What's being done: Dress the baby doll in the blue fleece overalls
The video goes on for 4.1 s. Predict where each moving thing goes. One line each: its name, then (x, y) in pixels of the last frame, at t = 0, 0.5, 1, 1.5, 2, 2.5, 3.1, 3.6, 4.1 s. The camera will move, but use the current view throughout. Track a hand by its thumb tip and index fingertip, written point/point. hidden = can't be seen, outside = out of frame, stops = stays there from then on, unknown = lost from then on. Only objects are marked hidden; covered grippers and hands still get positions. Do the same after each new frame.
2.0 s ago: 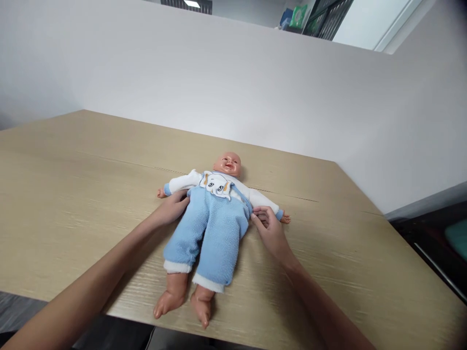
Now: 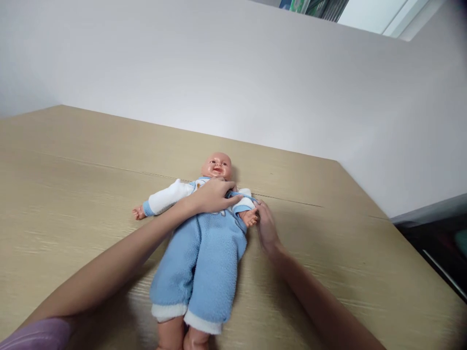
baby doll in blue fleece overalls: (207, 235) (211, 232) (209, 233) (209, 234) (211, 233) (210, 234) (212, 233) (212, 236) (219, 237)
left hand: (241, 197)/(231, 198) (239, 186)/(237, 181) (235, 185)/(232, 182) (183, 204)/(182, 193) (184, 203)/(176, 186) (182, 206)/(176, 193) (179, 206)/(173, 198) (203, 206)/(207, 186) (257, 215)/(263, 196)

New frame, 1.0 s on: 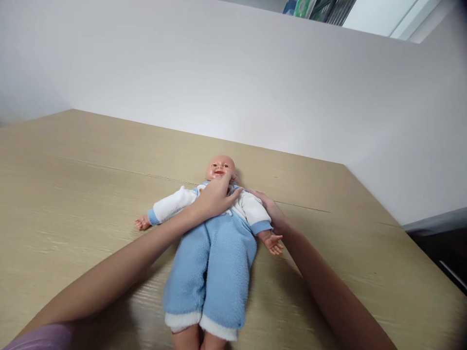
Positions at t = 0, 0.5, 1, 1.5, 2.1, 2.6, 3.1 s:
baby doll in blue fleece overalls: (215, 237) (215, 238) (216, 238) (216, 239) (217, 238) (217, 241) (225, 242)
left hand: (242, 190)/(238, 186) (189, 207)/(188, 196) (190, 206)/(183, 189) (188, 210)/(182, 196) (185, 210)/(180, 202) (210, 211)/(214, 190) (264, 220)/(269, 201)
right hand: (248, 189)/(242, 193) (270, 218)/(270, 207) (192, 189)/(191, 190) unknown

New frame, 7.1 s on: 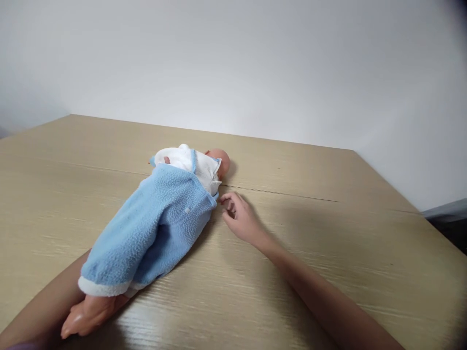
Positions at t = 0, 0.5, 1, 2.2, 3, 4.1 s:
right hand: (225, 212)/(220, 204) (249, 232)/(247, 230) (237, 208)/(231, 192) (271, 204)/(270, 203) (274, 209)/(275, 202) (269, 222)/(271, 223)

